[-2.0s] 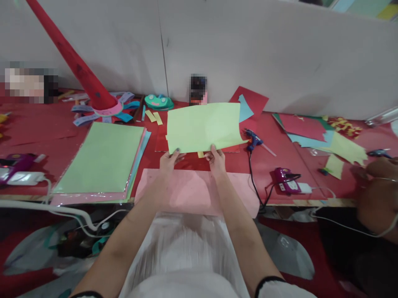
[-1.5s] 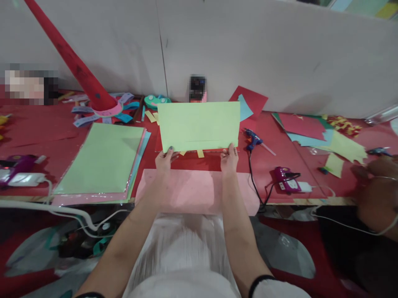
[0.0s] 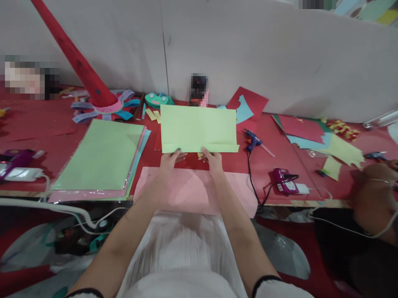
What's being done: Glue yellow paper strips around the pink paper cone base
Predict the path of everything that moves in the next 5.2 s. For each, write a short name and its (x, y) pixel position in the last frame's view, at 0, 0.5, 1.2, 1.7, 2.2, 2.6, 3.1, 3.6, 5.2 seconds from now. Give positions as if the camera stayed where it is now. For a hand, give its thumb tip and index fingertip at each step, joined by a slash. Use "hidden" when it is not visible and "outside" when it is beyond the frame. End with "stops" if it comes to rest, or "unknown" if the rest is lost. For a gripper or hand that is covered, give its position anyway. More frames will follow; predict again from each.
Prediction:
light green paper sheet with a folded edge: (199, 129) (195, 130) (193, 128) (193, 129) (190, 128) (176, 132) (174, 132) (175, 131) (182, 130)
left hand: (181, 148)/(181, 151) (182, 149)/(180, 146) (169, 145)/(168, 147) (163, 143)/(167, 142) (158, 142)/(164, 141) (171, 144)/(171, 147) (178, 147)/(178, 149) (188, 150)/(186, 151) unknown
right hand: (201, 147)/(202, 152) (199, 148)/(200, 153) (221, 143)/(219, 149) (225, 143)/(222, 149) (219, 143)/(220, 148) (203, 148)/(204, 152) (201, 147)/(205, 154) (203, 147)/(206, 154) (203, 147)/(203, 149)

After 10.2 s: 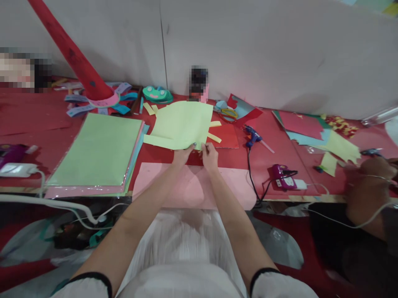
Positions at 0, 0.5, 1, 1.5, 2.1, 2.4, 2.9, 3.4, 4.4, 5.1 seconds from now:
left hand: (196, 143)/(191, 139) (196, 143)/(193, 141) (200, 146)/(198, 151) (194, 140)/(198, 155) (196, 143)/(193, 143) (196, 142)/(194, 144) (196, 142)/(194, 144) (195, 143)/(192, 140) (197, 143)/(195, 145) (197, 143)/(195, 144)

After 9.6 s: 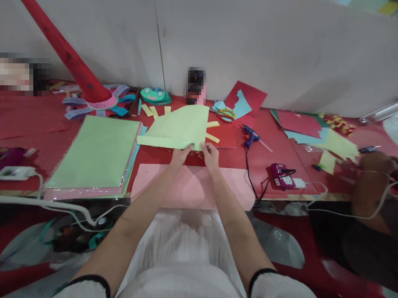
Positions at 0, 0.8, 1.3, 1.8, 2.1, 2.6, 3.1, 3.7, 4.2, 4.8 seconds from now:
left hand: (193, 144)/(191, 142) (198, 147)/(195, 148) (195, 141)/(197, 154) (201, 147)/(198, 154) (199, 146)/(197, 154) (196, 145)/(196, 150) (195, 144)/(196, 151) (196, 146)/(197, 150) (191, 140)/(190, 137) (175, 134)/(177, 133)

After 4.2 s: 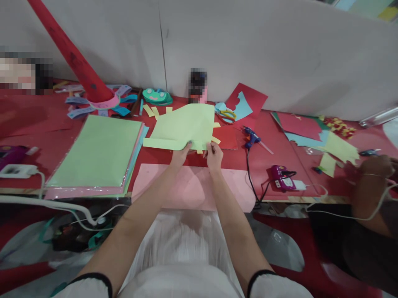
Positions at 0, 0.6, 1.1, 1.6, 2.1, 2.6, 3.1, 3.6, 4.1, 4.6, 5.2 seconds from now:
light green paper sheet with a folded edge: (183, 128) (176, 125) (178, 131) (195, 125) (191, 123) (191, 127) (174, 123) (170, 124) (164, 128) (163, 124) (161, 124)
left hand: (192, 141)/(191, 138) (176, 134)/(179, 133) (187, 141)/(185, 137) (192, 144)/(192, 142) (190, 147)/(192, 144) (198, 152)/(197, 147) (179, 137)/(174, 133) (198, 146)/(195, 145) (200, 151)/(198, 147) (196, 143)/(196, 144) (195, 143)/(195, 144)

